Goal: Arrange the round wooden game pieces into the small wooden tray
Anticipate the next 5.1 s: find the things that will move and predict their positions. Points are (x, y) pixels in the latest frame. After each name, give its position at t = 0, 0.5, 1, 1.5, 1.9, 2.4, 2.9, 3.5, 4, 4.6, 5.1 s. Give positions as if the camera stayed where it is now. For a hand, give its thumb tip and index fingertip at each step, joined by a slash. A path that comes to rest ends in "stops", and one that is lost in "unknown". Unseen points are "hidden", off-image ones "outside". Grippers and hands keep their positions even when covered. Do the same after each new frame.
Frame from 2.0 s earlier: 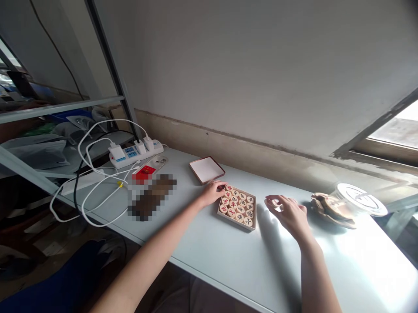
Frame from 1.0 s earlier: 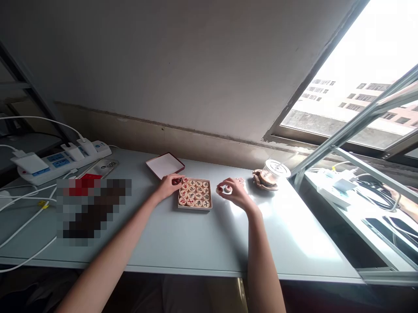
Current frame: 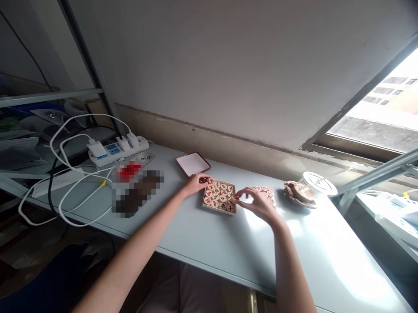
left hand: (208, 183)/(213, 178) (210, 184)/(213, 182) (211, 184)/(213, 182) (210, 182)/(214, 181) (143, 177)/(151, 170) (149, 184)/(154, 176) (150, 185)/(155, 174) (173, 179)/(176, 177) (209, 184)/(214, 181) (200, 182)/(207, 179) (201, 181)/(207, 180)
right hand: (235, 200)/(235, 198) (236, 194)/(231, 183) (228, 181)/(227, 179) (247, 185)/(244, 182) (223, 191)/(217, 188) (221, 191)/(216, 190) (221, 192)/(215, 191) (217, 195)/(210, 186) (222, 191)/(223, 187) (212, 201)/(205, 194) (203, 198)/(198, 193)

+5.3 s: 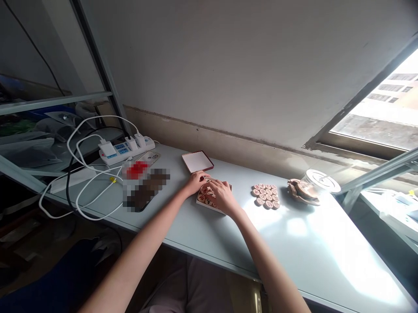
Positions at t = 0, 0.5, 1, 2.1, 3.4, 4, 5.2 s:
right hand: (207, 193)/(205, 188) (255, 197)/(255, 194) (201, 199)/(197, 197) (228, 187)/(227, 185) (230, 187)/(227, 184) (225, 193)/(227, 194) (223, 184)/(221, 186)

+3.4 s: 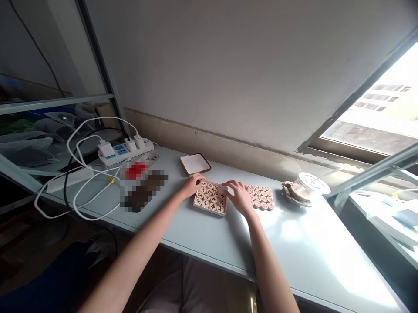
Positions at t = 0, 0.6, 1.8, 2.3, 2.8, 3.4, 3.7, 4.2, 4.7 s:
left hand: (202, 182)/(208, 180) (202, 181)/(208, 181) (202, 182)/(208, 180) (168, 203)/(174, 195) (148, 226)/(158, 213) (148, 227)/(158, 214) (148, 227)/(157, 215) (148, 226)/(158, 218) (190, 195)/(192, 191)
right hand: (227, 189)/(224, 185) (221, 194)/(223, 195) (220, 186)/(218, 187) (183, 183)/(180, 177) (161, 177)/(157, 174) (158, 179)/(156, 173) (157, 180)/(157, 174) (168, 173)/(168, 161) (222, 195)/(217, 188)

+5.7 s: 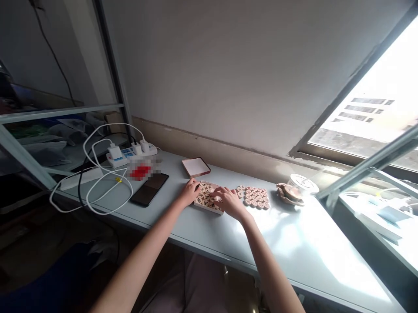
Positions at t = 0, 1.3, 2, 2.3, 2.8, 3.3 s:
round wooden game piece: (220, 202) (220, 202) (221, 197) (241, 199) hidden hidden
round wooden game piece: (219, 208) (219, 208) (219, 208) (219, 208) (218, 207) (236, 197)
right hand: (215, 198)/(211, 197) (236, 195)/(234, 191) (221, 196)/(222, 195) (239, 198)/(239, 198) (217, 205)/(218, 208) (233, 195)/(234, 197)

